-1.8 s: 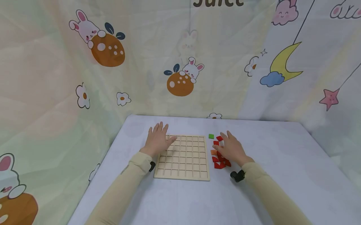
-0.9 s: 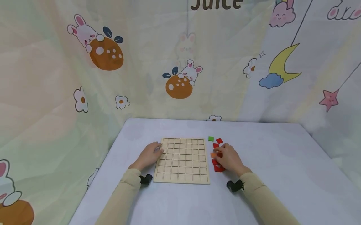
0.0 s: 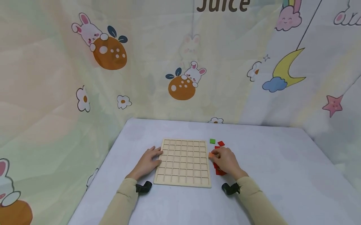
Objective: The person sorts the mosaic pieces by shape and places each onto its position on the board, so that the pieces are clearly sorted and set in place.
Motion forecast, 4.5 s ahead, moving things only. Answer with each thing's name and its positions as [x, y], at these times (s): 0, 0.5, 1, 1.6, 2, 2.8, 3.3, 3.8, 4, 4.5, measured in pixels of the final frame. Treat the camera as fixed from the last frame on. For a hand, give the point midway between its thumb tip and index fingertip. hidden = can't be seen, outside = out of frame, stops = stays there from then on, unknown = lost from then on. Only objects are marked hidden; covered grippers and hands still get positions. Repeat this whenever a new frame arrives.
orange square tile: [212, 155] [207, 155] [204, 153] stops
right hand: [213, 156] [209, 156] [206, 154] [206, 155] [205, 155] [205, 154] [210, 150] [221, 148] [225, 149] [226, 151]

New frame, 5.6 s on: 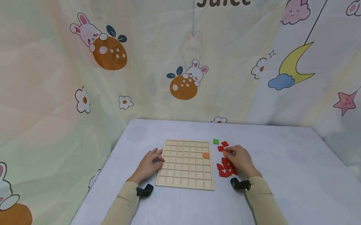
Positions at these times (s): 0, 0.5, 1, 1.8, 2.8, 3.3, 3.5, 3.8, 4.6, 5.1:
orange square tile: [225, 153] [225, 153] [221, 151] [213, 149] [203, 151] [201, 152] [200, 153] stops
right hand: [228, 154] [227, 154] [223, 152] [214, 150] [204, 152] [202, 154] [201, 154] [200, 155] [200, 155] [205, 152]

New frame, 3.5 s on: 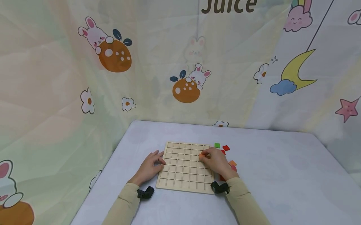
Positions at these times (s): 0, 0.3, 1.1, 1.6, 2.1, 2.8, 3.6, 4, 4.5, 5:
right hand: [202, 157] [201, 158] [201, 158] [206, 155] [214, 151] [223, 151] [224, 154] stops

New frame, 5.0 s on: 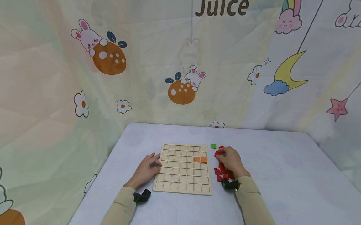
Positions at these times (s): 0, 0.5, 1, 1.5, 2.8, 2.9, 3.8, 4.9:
red square tile: [217, 154] [214, 151] [207, 151] [200, 150] [192, 156] stops
right hand: [219, 155] [215, 151] [208, 153] [202, 151] [191, 158] stops

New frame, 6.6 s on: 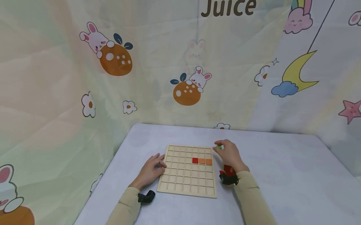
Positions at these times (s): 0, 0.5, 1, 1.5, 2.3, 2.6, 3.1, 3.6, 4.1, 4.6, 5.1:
red square tile: [228, 150] [228, 150] [228, 150] [227, 149] [226, 150] [226, 149] [220, 147] [213, 149] [206, 151] [200, 150] [195, 154]
right hand: [216, 146] [224, 146] [229, 148] [230, 151] [229, 153] [229, 150] [223, 148] [216, 151] [208, 152] [202, 152] [197, 155]

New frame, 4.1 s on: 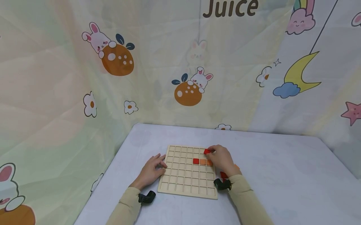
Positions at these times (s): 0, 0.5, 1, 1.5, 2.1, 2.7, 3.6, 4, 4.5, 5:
red square tile: [207, 151] [201, 151] [195, 154] [192, 157] [190, 160] stops
right hand: [209, 153] [203, 153] [197, 156] [193, 159] [191, 161] [190, 161] [196, 155] [206, 149] [215, 147] [221, 148]

